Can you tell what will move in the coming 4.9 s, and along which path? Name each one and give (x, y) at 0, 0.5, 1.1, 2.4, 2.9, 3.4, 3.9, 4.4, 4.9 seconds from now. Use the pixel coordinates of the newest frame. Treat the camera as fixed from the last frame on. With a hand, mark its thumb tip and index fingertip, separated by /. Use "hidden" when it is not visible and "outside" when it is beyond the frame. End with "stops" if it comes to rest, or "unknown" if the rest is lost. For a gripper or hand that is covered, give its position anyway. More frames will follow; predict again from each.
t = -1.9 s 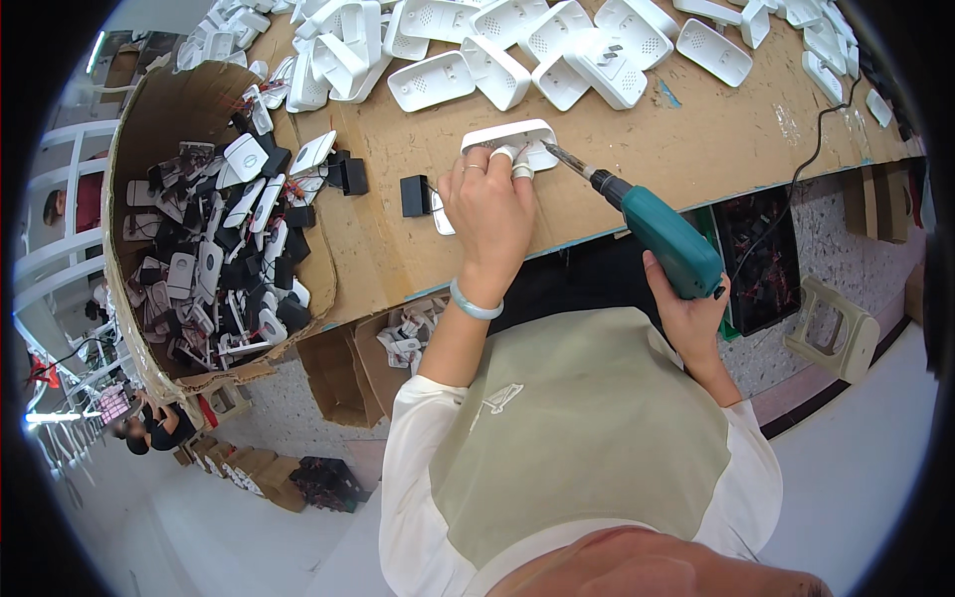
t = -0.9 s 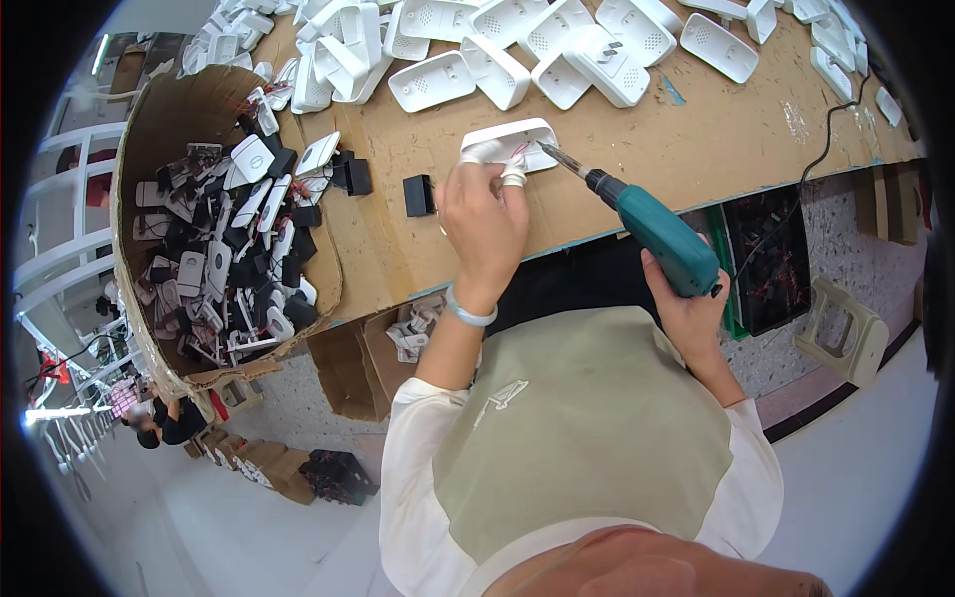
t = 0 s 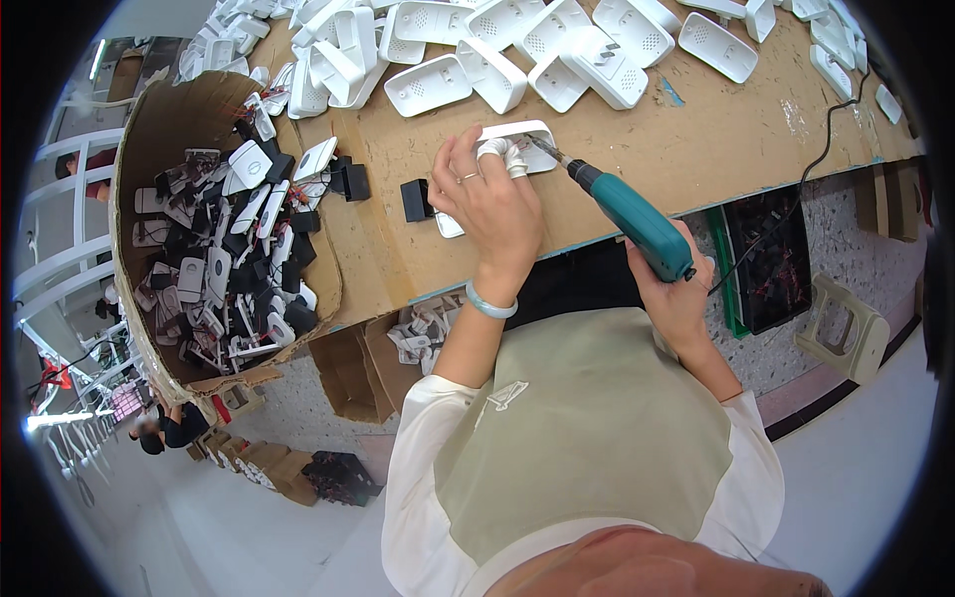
teal soldering gun: (633, 218) (628, 216) (624, 215) (703, 208) (659, 238) (578, 246) (567, 241) (563, 245) (629, 253)
white plastic plug casing: (512, 148) (512, 147) (511, 148) (497, 220) (442, 198) (446, 197) (451, 194) stops
white faceplate wired to black box: (443, 216) (443, 216) (443, 216) (405, 268) (381, 295) stops
left hand: (510, 161)/(499, 158) (511, 157)/(499, 153) (513, 158)/(502, 154) (489, 240)/(477, 225) (445, 213)/(435, 213) (450, 214)/(441, 212) (454, 211)/(445, 209) stops
right hand: (632, 246)/(645, 222) (632, 243)/(642, 221) (631, 244)/(645, 222) (675, 238)/(694, 220) (633, 264)/(647, 246) (586, 272)/(586, 247) (579, 272)/(579, 247) (577, 273)/(579, 248) (611, 279)/(620, 260)

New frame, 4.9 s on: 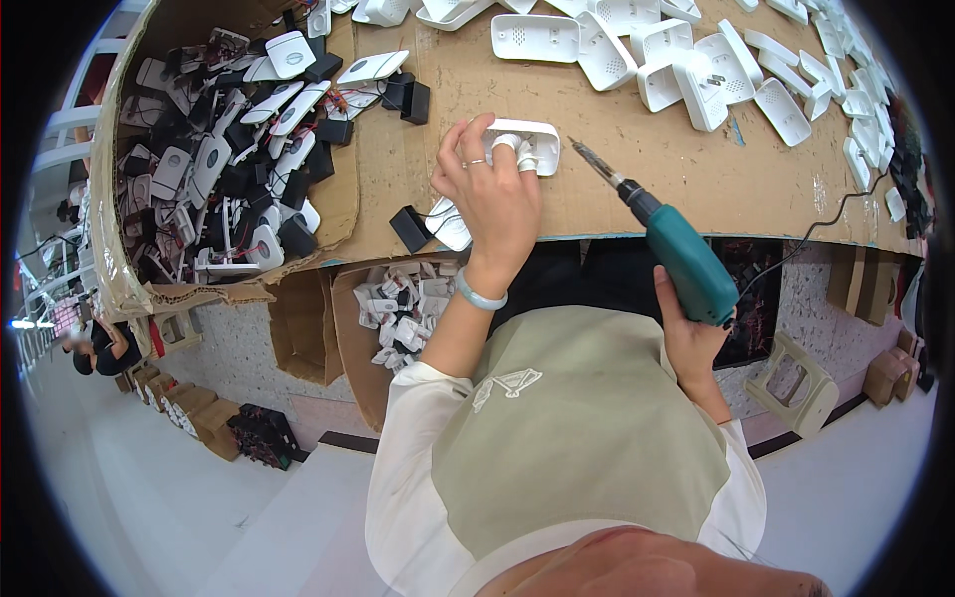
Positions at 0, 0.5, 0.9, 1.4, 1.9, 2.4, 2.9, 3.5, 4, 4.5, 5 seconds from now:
teal soldering gun: (682, 254) (709, 249) (727, 240) (747, 211) (738, 220) (795, 220) (780, 210) (775, 242) (778, 224) (793, 228) (834, 257)
white plastic plug casing: (519, 148) (512, 145) (488, 181) (363, 311) (413, 334) hidden hidden hidden hidden hidden hidden
white faceplate wired to black box: (446, 225) (446, 225) (416, 245) (395, 333) hidden hidden hidden hidden hidden hidden hidden
white plastic plug casing: (603, 51) (603, 51) (603, 51) (603, 51) (603, 51) (603, 51) (603, 51) (603, 51) (599, 122) (574, 140) (564, 133)
left hand: (517, 166)/(509, 161) (512, 160)/(501, 152) (484, 192)/(472, 181) (364, 325)/(356, 303) (427, 344)/(430, 347) outside (499, 35)/outside (509, 94)/(517, 79) (614, 154)/(562, 110) (548, 158)/(552, 128) (508, 138)/(499, 116)
right hand: (659, 273)/(673, 258) (680, 265)/(692, 254) (693, 262)/(710, 245) (702, 243)/(720, 223) (694, 250)/(710, 232) (757, 234)/(764, 231) (753, 223)/(762, 214) (743, 253)/(760, 243) (743, 236)/(754, 226) (764, 236)/(771, 226) (815, 261)/(812, 247)

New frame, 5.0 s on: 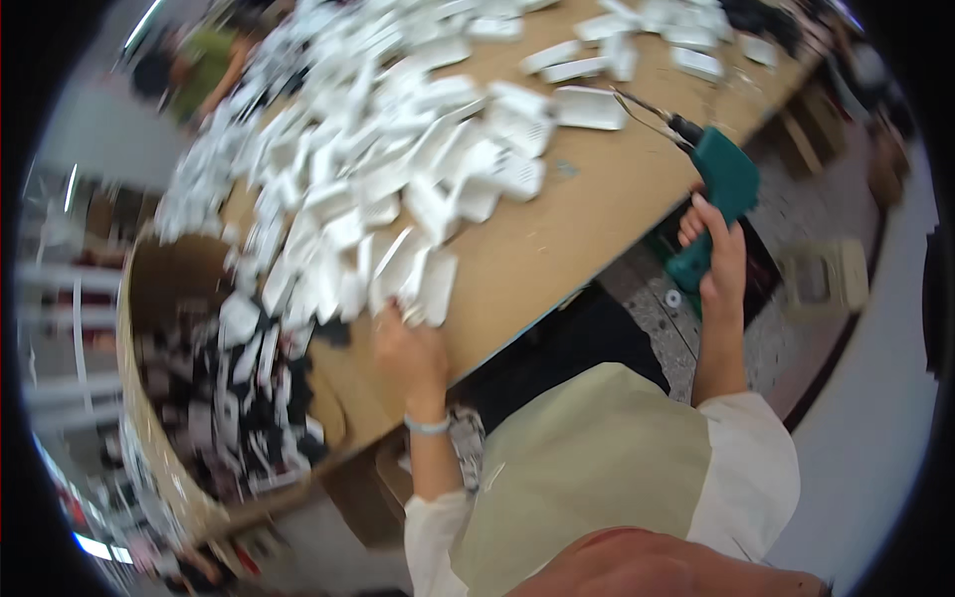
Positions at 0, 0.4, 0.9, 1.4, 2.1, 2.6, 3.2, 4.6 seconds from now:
teal soldering gun: (721, 172) (739, 154) (714, 135) (660, 91) (643, 105) stops
large taped cardboard box: (216, 388) (216, 388) (216, 388) (216, 388) (213, 448) (193, 359) (202, 305) (203, 337)
white plastic plug casing: (433, 287) (486, 217) hidden hidden hidden hidden hidden hidden
left hand: (406, 311)/(391, 299) (500, 262)/(488, 221) (507, 75)/(501, 68) (485, 89)/(479, 69) (290, 502)/(275, 471) (193, 477)/(186, 449) (207, 429)/(182, 448) (174, 470)/(170, 451)
right hand: (698, 200)/(691, 189) (728, 152)/(722, 159) (704, 143)/(700, 151) (649, 108)/(654, 119) (120, 411)/(120, 405) (186, 201)/(181, 214) (283, 102)/(277, 125) (228, 178)/(234, 157)

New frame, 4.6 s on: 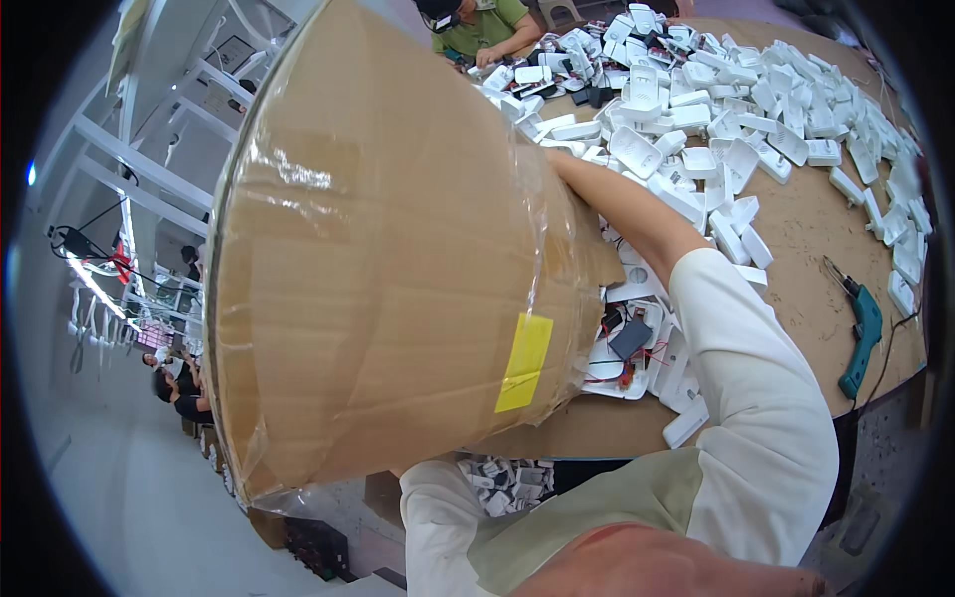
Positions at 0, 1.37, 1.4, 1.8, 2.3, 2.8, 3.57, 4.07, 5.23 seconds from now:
large taped cardboard box: (403, 261) (433, 220) (432, 220) (445, 227) (397, 245) (331, 371) outside (376, 514) (376, 514)
left hand: (283, 345)/(291, 326) (379, 338)/(367, 330) (389, 336)/(379, 326) (400, 365)/(393, 372) (390, 338)/(367, 345) (315, 393)/(282, 405) (356, 570)/(362, 576) (584, 416)/(533, 387) (669, 418)/(660, 395)
right hand: (514, 143)/(525, 127) (560, 142)/(566, 49) (554, 150)/(565, 53) (530, 145)/(544, 110) (407, 148)/(416, 101) (230, 489)/(148, 417) outside/(438, 596) (642, 464)/(621, 432) (867, 336)/(887, 364)

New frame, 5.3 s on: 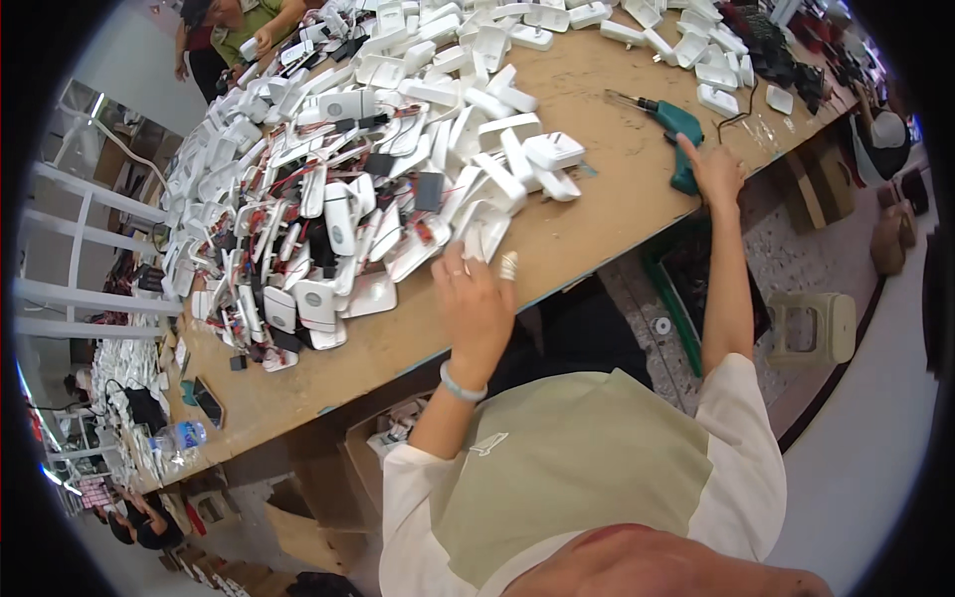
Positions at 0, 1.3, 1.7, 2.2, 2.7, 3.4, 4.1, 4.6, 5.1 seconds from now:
teal soldering gun: (679, 127) (663, 212) (669, 225) (662, 237) (659, 239) (652, 237) (632, 258) (618, 263) (599, 265)
white faceplate wired to black box: hidden (440, 307) (425, 308) (408, 310) (430, 293) (435, 288) (440, 283) (459, 314) (459, 314)
left hand: (491, 275)/(470, 261) (475, 300)/(453, 281) (474, 269)/(471, 257) (447, 307)/(439, 284) (462, 303)/(459, 285) (446, 298)/(441, 282) (497, 262)/(489, 253) (494, 260)/(482, 254) (494, 260)/(481, 258)
right hand: (683, 143)/(725, 159) (648, 262)/(646, 232) (650, 276)/(649, 243) (643, 284)/(638, 247) (641, 291)/(634, 259) (636, 281)/(629, 251) (616, 294)/(619, 286) (610, 297)/(612, 284) (599, 300)/(598, 281)

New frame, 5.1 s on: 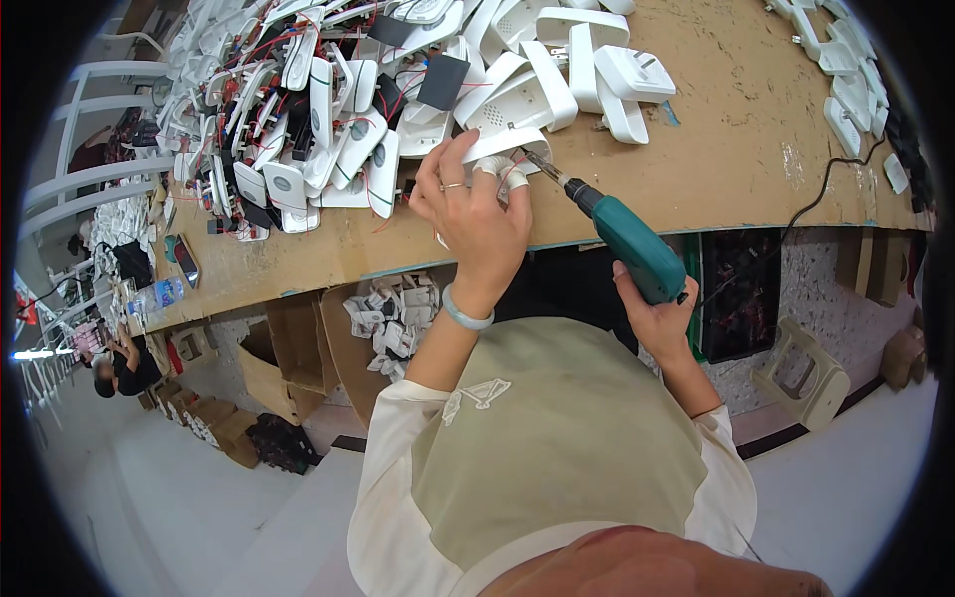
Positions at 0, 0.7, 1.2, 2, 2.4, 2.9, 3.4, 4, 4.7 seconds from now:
teal soldering gun: (634, 243) (628, 240) (622, 242) (653, 259) (674, 278) (639, 256) (625, 240) stops
left hand: (511, 178)/(495, 170) (514, 179)/(495, 170) (514, 178)/(496, 173) (513, 176)/(495, 173) (521, 207)/(514, 190) (507, 175)/(499, 166) stops
right hand: (618, 271)/(626, 249) (619, 265)/(626, 245) (618, 272)/(628, 248) (633, 280)/(642, 263) (643, 295)/(649, 283) (625, 277)/(635, 258) (617, 263)/(627, 241) (618, 260)/(628, 236) (617, 268)/(630, 244)

